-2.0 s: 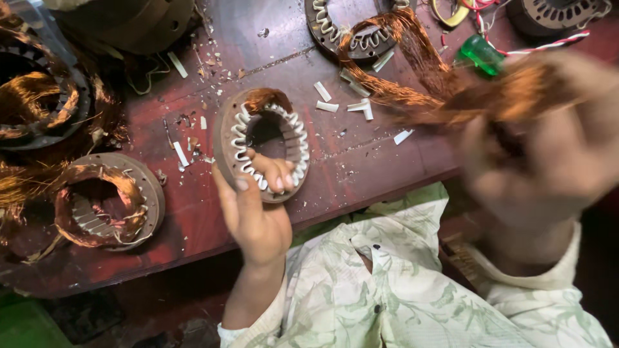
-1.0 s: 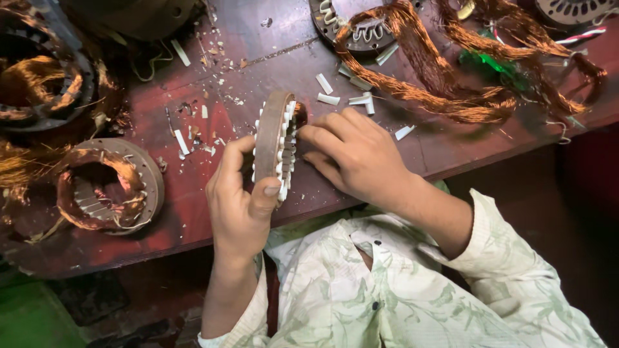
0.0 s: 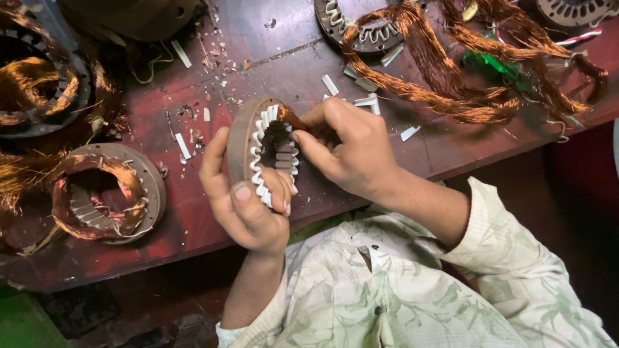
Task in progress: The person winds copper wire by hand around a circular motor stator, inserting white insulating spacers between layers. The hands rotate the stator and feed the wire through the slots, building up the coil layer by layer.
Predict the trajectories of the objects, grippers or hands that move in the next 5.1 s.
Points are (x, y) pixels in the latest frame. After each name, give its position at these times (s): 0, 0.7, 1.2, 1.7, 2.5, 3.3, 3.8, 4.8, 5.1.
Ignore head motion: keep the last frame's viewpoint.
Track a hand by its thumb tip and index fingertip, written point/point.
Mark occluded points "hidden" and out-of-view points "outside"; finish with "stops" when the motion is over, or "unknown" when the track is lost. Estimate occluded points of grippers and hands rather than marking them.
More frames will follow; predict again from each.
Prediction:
ring stator with white slot liners: (263, 152) (277, 152) (274, 150) (280, 151) (282, 153) (277, 148) (281, 140) (294, 137) (297, 133)
copper coil threaded in stator: (290, 118) (299, 111) (303, 116) (307, 122) (312, 128) (306, 114) (310, 110) (320, 112) (320, 115)
left hand: (239, 184)/(225, 132) (279, 193)/(250, 143) (275, 183)/(251, 129) (276, 198)/(253, 143) (267, 199)/(255, 135) (266, 183)/(264, 133) (268, 188)/(268, 149) (289, 170)/(284, 140) (301, 163)/(286, 137)
right hand: (296, 134)/(309, 124) (305, 120)/(297, 102) (293, 120)/(286, 93) (309, 147)/(330, 133) (308, 156)/(320, 148) (306, 149)/(308, 135) (309, 151)/(312, 135) (319, 151)/(319, 135) (316, 144)/(314, 131)

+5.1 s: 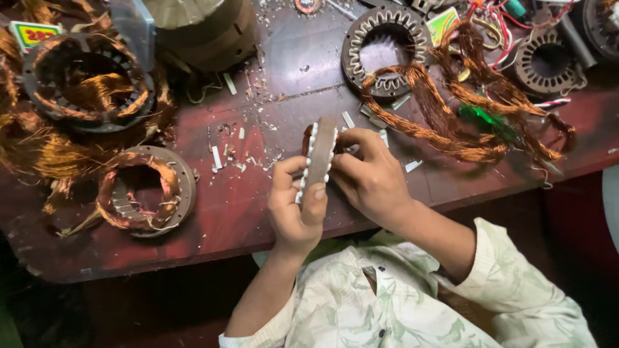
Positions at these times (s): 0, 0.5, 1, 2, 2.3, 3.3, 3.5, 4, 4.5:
ring stator with white slot liners: (319, 159) (310, 155) (309, 163) (305, 158) (304, 159) (308, 152) (309, 149) (306, 161) (313, 171)
copper coil threaded in stator: (339, 147) (333, 144) (330, 141) (330, 130) (327, 141) (327, 155) (328, 152) (329, 160) (331, 175)
left hand: (321, 183)/(308, 163) (314, 172)/(305, 156) (308, 204)/(311, 184) (307, 200)/(307, 183) (302, 200)/(304, 186) (308, 184)/(306, 181) (303, 178)/(305, 177) (291, 185)/(308, 169) (327, 198)/(294, 160)
right hand: (331, 172)/(332, 160) (383, 159)/(380, 140) (332, 178)/(328, 161) (320, 155)/(325, 144) (333, 171)/(333, 160) (338, 177)/(335, 156) (330, 176)/(332, 158) (344, 189)/(322, 165) (325, 159)/(328, 129)

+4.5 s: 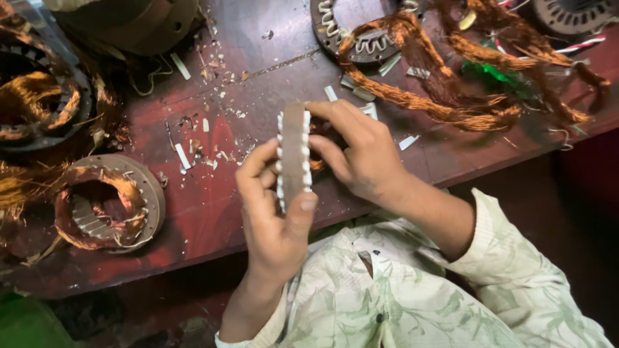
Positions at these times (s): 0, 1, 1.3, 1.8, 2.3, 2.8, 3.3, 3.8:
left hand: (308, 193)/(270, 145) (291, 135)/(282, 89) (279, 134)/(283, 96) (284, 136)/(284, 103) (291, 139)/(293, 98) (292, 135)/(294, 93) (292, 138)/(293, 97) (294, 139)/(291, 99)
right hand: (310, 138)/(308, 102) (309, 130)/(310, 116) (304, 141)/(311, 114) (317, 138)/(311, 117) (318, 145)/(318, 127) (318, 144)/(325, 117) (317, 140)/(337, 134) (321, 137)/(320, 118)

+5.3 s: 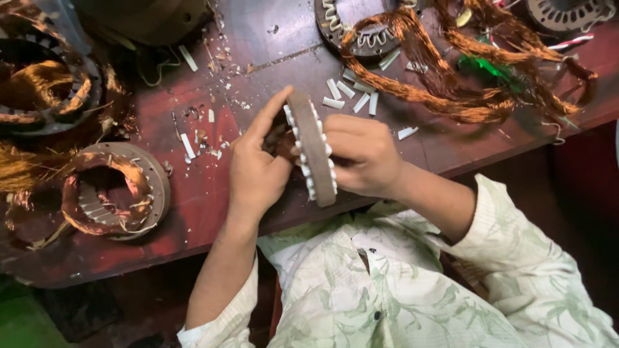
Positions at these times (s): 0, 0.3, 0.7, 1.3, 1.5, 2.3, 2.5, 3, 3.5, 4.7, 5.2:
ring stator with white slot liners: (310, 149) (303, 148) (314, 149) (351, 122) (350, 122) (349, 124) (342, 127) (332, 141) (314, 152) (321, 145) (312, 132)
copper coil threaded in stator: (285, 147) (289, 150) (295, 155) (304, 162) (309, 151) (308, 151) (298, 161) (278, 105) (286, 96) (278, 112) (263, 117)
left hand: (293, 141)/(288, 86) (292, 140)/(282, 87) (276, 147)/(277, 94) (283, 179)/(295, 163) (306, 192)/(308, 179) (297, 182)/(296, 168) (299, 213)/(302, 200) (345, 199)/(299, 130) (316, 181)/(297, 140) (333, 164)/(305, 134) (325, 148)/(282, 119)
right hand: (310, 163)/(302, 147) (324, 151)/(316, 140) (345, 181)/(338, 141) (383, 150)/(384, 112) (375, 145)/(382, 109) (371, 146)/(390, 116) (362, 152)/(384, 119) (339, 202)/(351, 164) (337, 177)/(332, 159) (331, 168)/(337, 151) (325, 165)/(330, 152)

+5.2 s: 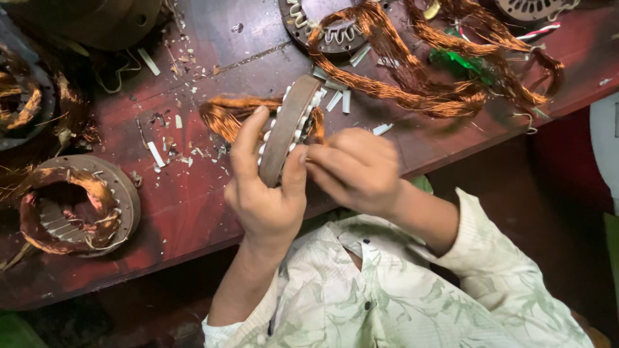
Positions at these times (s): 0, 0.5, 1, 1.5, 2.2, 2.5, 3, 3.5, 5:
ring stator with white slot liners: (289, 130) (322, 133) (308, 127) (304, 128) (307, 133) (324, 133) (332, 133) (344, 106) (312, 148)
copper coil threaded in stator: (237, 116) (246, 139) (248, 149) (247, 157) (247, 154) (247, 152) (251, 127) (255, 148) (230, 104)
left hand: (305, 147)/(256, 118) (348, 166)/(308, 104) (326, 144)/(287, 100) (327, 145)/(284, 106) (339, 153)/(286, 115) (367, 177)/(305, 112) (384, 179)/(316, 118) (366, 203)/(319, 169) (322, 181)/(297, 144)
right hand: (306, 164)/(311, 149) (330, 135)/(336, 98) (338, 130)/(344, 112) (338, 139)/(341, 125) (314, 158)/(319, 140) (318, 152)/(303, 126) (305, 142)/(290, 110) (360, 106)/(363, 52) (333, 153)/(331, 133)

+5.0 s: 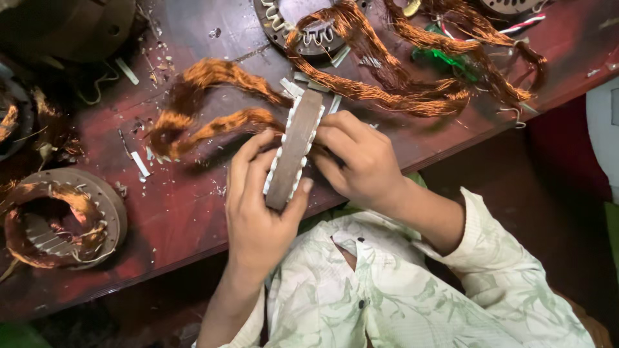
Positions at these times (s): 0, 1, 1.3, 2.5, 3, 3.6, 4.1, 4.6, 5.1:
ring stator with white slot liners: (294, 149) (295, 138) (289, 143) (273, 144) (275, 143) (277, 144) (268, 167) (284, 157) (278, 160)
copper coil threaded in stator: (208, 108) (210, 106) (199, 131) (197, 152) (198, 149) (202, 153) (200, 161) (217, 151) (214, 158)
small white insulating spacer: hidden hidden (327, 134) (390, 144) (390, 144) (390, 144) (390, 144) hidden hidden
small white insulating spacer: hidden hidden hidden hidden hidden (300, 123) (319, 130) stops
left hand: (306, 182)/(278, 145) (309, 168)/(285, 129) (308, 167)/(286, 148) (292, 167)/(267, 138) (295, 164)/(270, 143) (299, 167)/(266, 137) (290, 188)/(277, 175) (296, 182)/(276, 178) (298, 182)/(277, 177)
right hand: (318, 153)/(314, 133) (320, 143)/(317, 129) (336, 143)/(337, 130) (300, 125)/(300, 106) (308, 132)/(312, 124) (306, 128)/(310, 118) (301, 165)/(302, 145) (330, 177)/(328, 157) (302, 169)/(307, 154)

